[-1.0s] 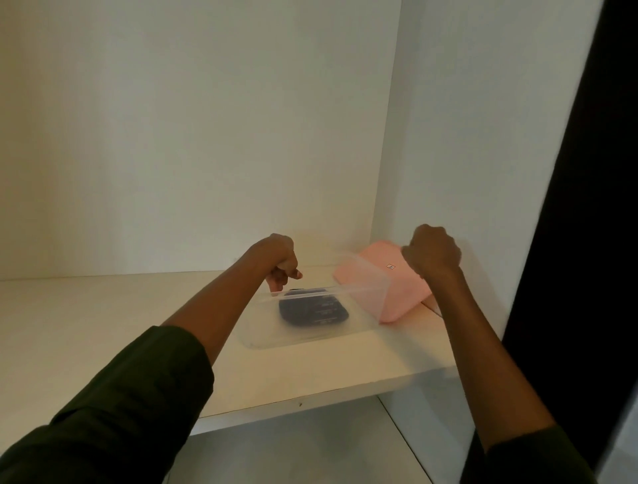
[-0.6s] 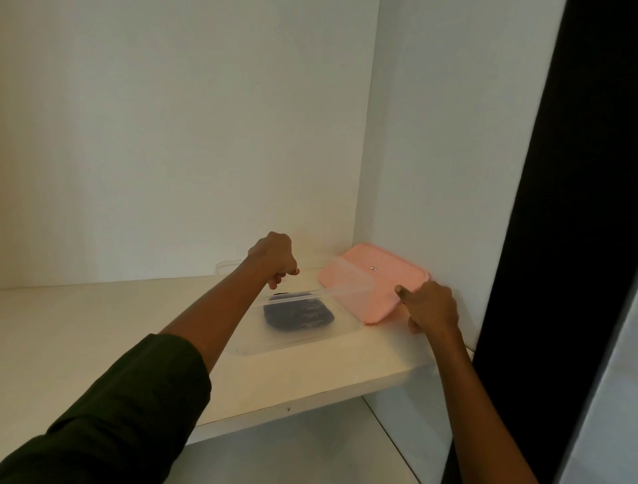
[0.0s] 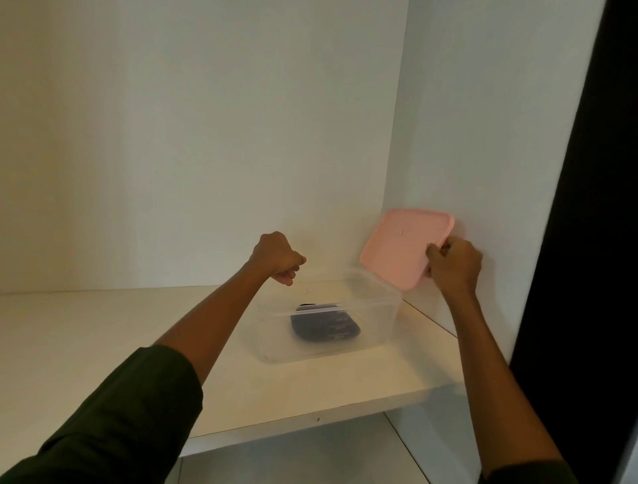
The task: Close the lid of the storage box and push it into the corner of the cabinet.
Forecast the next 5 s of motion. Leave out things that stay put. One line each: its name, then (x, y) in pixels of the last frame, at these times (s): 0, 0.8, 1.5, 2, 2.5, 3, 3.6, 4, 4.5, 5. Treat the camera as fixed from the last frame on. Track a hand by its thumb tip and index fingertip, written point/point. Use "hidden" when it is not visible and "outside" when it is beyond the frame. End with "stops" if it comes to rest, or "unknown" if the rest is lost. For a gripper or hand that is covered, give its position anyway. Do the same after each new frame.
pink plastic lid: (406, 247) (317, 259) (320, 279) (315, 281) (319, 285) stops
left hand: (305, 259)/(295, 269) (243, 250)/(238, 262) (249, 275)/(242, 277) (244, 274)/(241, 278) (251, 278)/(246, 278) (259, 270)/(246, 280) (257, 270)/(251, 281) (254, 267)/(246, 278) (260, 290)/(248, 323) (263, 294)/(255, 315)
right hand: (430, 245)/(431, 254) (369, 247)/(367, 250) (368, 263)/(369, 269) (369, 268)/(369, 274) (358, 262)/(364, 266) (347, 263)/(354, 277) (349, 261)/(361, 277) (359, 259)/(373, 278) (382, 278)/(399, 298) (385, 279)/(399, 300)

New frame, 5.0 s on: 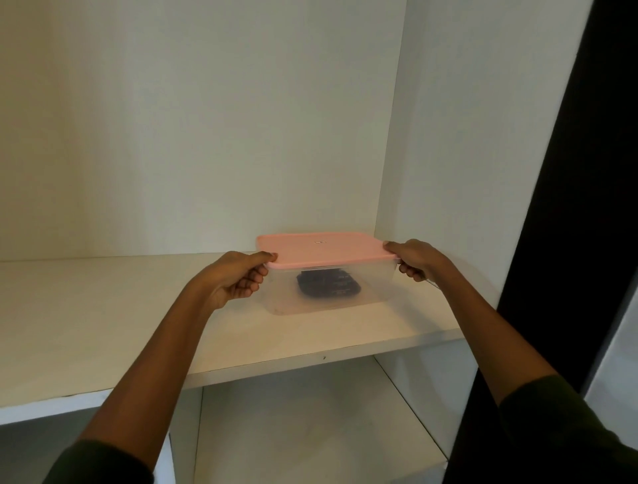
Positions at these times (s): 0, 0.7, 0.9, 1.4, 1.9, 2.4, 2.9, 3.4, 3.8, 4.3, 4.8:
pink plastic lid: (325, 248) (324, 248) (325, 249) (328, 249) (320, 247) (314, 249) (344, 226) (373, 234) (376, 233) (372, 231) (370, 229)
clear plastic storage box: (328, 283) (328, 283) (328, 283) (330, 283) (319, 278) (317, 283) (347, 259) (375, 264) (379, 264) (374, 262) (373, 261)
left hand: (275, 255)/(268, 273) (272, 253)/(268, 272) (273, 252)/(266, 274) (284, 257)/(252, 246) (269, 267)/(252, 270) (309, 256)/(293, 271) (329, 213)/(313, 227) (354, 224)/(348, 238) (359, 223)/(351, 237) (350, 229)/(345, 233) (353, 227)/(346, 233)
right hand: (386, 243)/(399, 262) (390, 244)/(398, 263) (390, 245)/(400, 264) (387, 231)/(385, 240) (377, 233)/(370, 247) (358, 242)/(354, 249) (387, 234)/(384, 237) (410, 240)/(410, 243) (413, 234)/(408, 240) (406, 234)/(405, 226) (385, 240)/(389, 237)

